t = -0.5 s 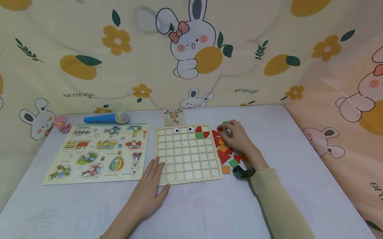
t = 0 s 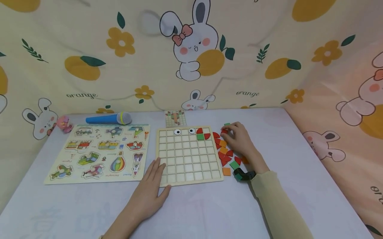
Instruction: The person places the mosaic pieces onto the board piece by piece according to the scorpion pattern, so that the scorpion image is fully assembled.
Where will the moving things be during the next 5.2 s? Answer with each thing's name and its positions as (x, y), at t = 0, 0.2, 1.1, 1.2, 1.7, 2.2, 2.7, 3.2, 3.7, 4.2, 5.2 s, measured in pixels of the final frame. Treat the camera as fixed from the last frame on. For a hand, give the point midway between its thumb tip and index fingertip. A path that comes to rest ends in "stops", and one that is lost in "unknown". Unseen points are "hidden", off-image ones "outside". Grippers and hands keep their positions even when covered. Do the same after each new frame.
red quarter-circle tile: (224, 131) (225, 129) (215, 129) (201, 131) (171, 130) (172, 131) stops
right hand: (225, 132) (225, 132) (214, 130) (202, 131) (171, 132) (173, 132) (171, 133) (174, 133) (183, 127) (235, 128) (227, 143)

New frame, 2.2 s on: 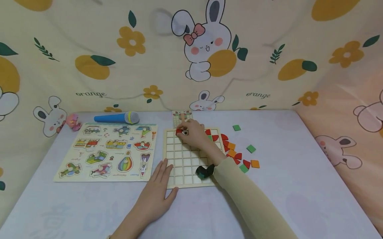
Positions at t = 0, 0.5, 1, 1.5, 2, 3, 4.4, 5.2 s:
orange square tile: (232, 146) (232, 146) (232, 146) (232, 146) (232, 146) (231, 146) hidden (240, 140)
red triangle tile: (227, 149) (227, 149) (227, 149) (227, 149) (227, 149) (227, 149) (234, 140) (234, 138)
right hand: (180, 132) (179, 133) (181, 134) (191, 128) (243, 131) (235, 145) (229, 142) (239, 137)

